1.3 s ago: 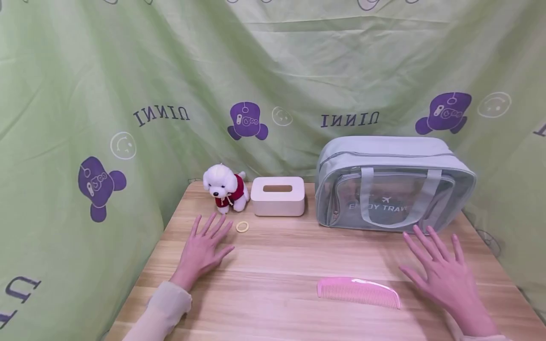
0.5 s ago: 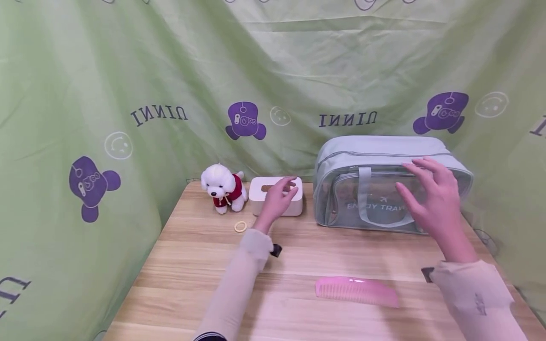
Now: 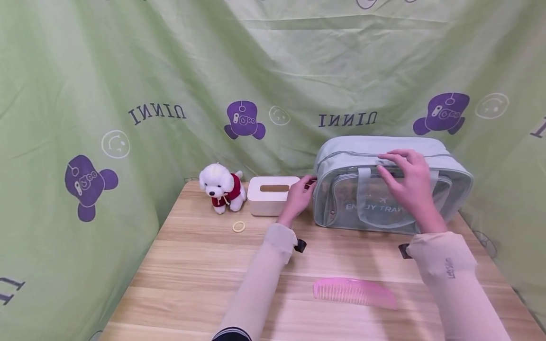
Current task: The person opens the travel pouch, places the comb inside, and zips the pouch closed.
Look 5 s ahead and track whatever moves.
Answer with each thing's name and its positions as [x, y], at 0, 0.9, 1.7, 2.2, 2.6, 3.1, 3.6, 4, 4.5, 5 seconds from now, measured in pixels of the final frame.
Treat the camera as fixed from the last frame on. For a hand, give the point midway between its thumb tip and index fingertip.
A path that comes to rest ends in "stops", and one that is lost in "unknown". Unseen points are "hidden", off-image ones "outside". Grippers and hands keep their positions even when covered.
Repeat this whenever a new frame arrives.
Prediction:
left hand: [318, 181] [318, 182] [314, 180] [313, 174] [318, 165] [326, 158] [334, 156] [339, 154] stops
right hand: [382, 162] [380, 167] [381, 167] [381, 168] [382, 170] [382, 173] [377, 176] [375, 177] stops

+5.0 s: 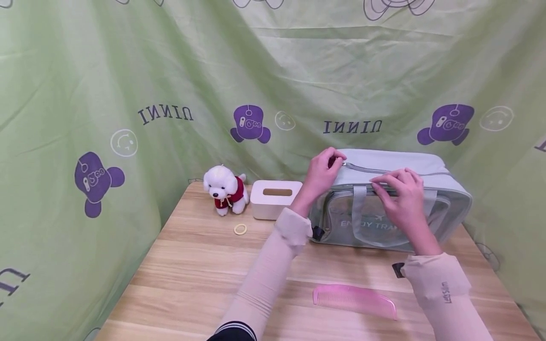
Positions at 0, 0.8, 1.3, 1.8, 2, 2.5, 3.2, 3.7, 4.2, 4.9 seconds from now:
left hand: [346, 159] [329, 184] stops
right hand: [376, 184] [375, 183] [347, 168] [336, 175] [336, 175] [340, 173] [345, 165] [344, 167] [348, 166] [361, 164]

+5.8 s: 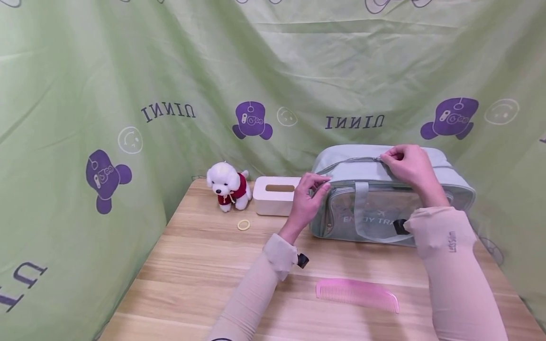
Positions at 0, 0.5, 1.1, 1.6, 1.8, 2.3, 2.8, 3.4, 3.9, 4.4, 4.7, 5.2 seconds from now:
left hand: [331, 183] [331, 183] [331, 183] [330, 184] [331, 184] [331, 184] [331, 184] [329, 183] [328, 214] [343, 270] [337, 283] [334, 286]
right hand: [385, 157] [405, 155] [433, 157] [452, 163] [460, 166] [469, 170] [469, 173] [403, 163] [393, 175] [393, 169] [394, 169] unknown

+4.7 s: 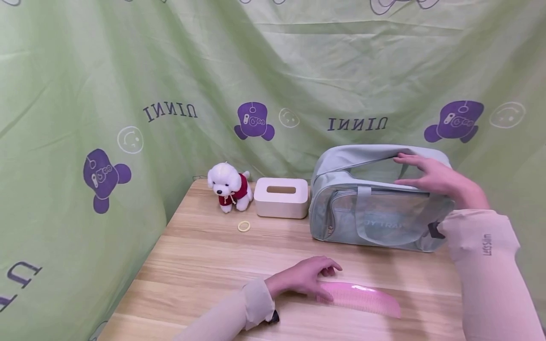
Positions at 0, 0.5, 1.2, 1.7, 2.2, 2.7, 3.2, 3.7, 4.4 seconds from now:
pink comb: [359, 296] [359, 296] [358, 296] [357, 289] [353, 231] [348, 165] [350, 156] [353, 166] [349, 175]
left hand: [338, 287] [336, 290] [335, 291] [332, 283] [321, 231] [319, 172] [328, 160] [335, 162] [341, 165]

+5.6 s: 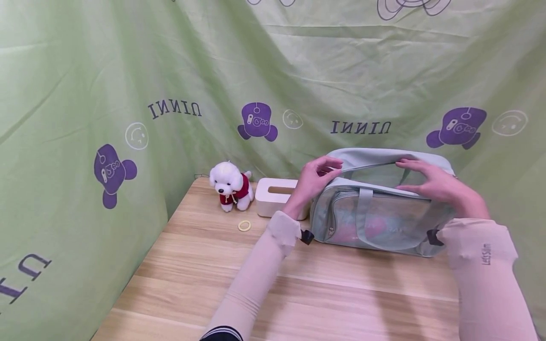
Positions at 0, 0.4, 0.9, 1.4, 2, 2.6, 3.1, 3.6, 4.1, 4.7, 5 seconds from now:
left hand: [343, 167] [345, 177] [346, 182] stops
right hand: [400, 176] [400, 176] [404, 172] [465, 163] [464, 184] [463, 184] [460, 180] [455, 183] [456, 183] [452, 187] [453, 189]

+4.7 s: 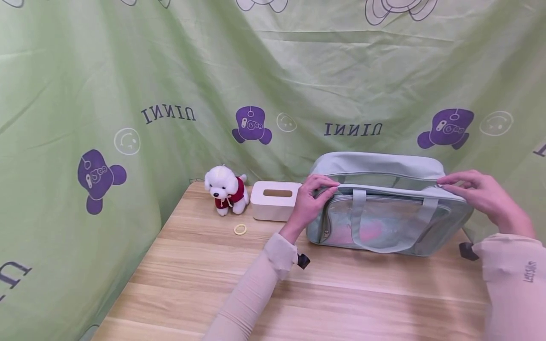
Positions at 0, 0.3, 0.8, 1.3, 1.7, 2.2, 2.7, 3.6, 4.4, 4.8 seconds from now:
right hand: [442, 186] [443, 188] [446, 191] [448, 184] [449, 179] [453, 175] [456, 176] [438, 170] [418, 168] [405, 167]

